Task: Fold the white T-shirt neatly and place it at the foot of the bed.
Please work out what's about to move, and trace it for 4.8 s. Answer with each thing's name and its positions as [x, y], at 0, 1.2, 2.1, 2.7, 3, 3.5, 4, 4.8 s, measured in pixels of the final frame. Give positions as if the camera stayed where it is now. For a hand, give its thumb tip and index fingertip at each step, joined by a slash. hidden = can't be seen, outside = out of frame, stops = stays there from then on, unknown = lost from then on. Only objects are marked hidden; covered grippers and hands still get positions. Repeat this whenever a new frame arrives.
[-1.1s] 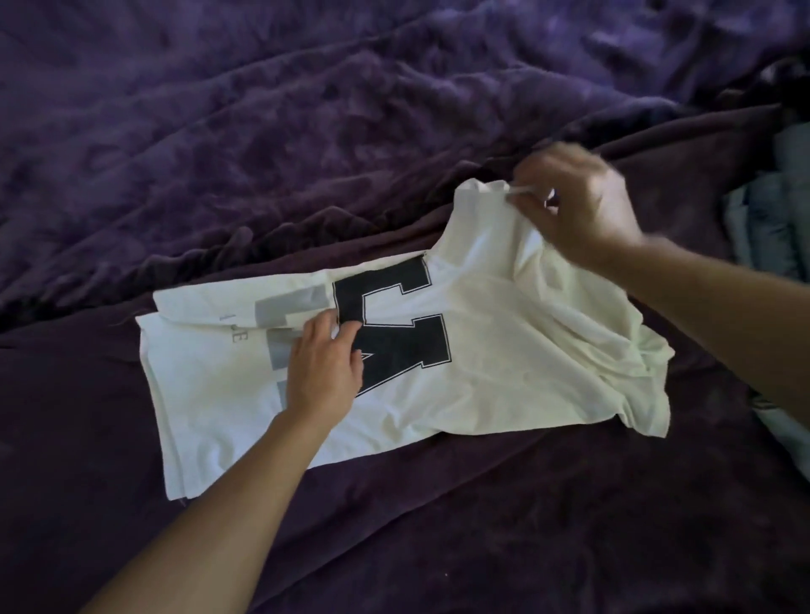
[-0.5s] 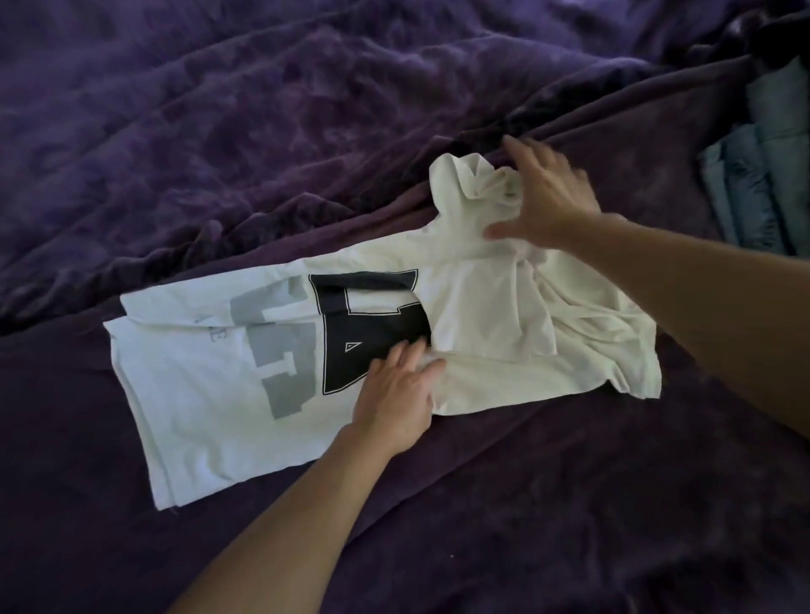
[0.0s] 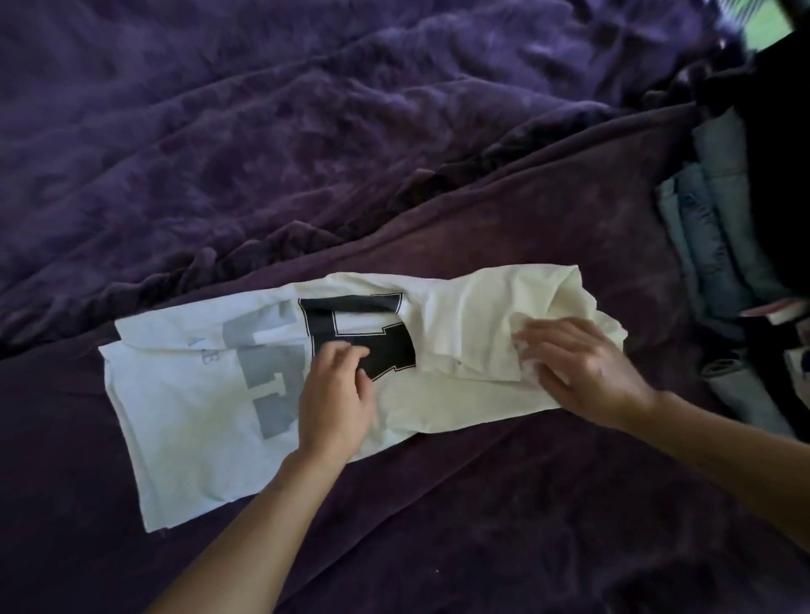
white T-shirt: [373, 361] [303, 372] [197, 416] [217, 405] [198, 442] outside hidden outside
left hand: [357, 370]/[364, 350] [330, 458]/[329, 414] [182, 487]/[169, 448] [165, 349]/[94, 302] [153, 435]/[116, 426] outside/[490, 588] unknown
right hand: [539, 366]/[524, 351] [401, 317]/[432, 277] [170, 356]/[150, 324] [230, 334]/[250, 266] [269, 392]/[278, 365] outside unknown

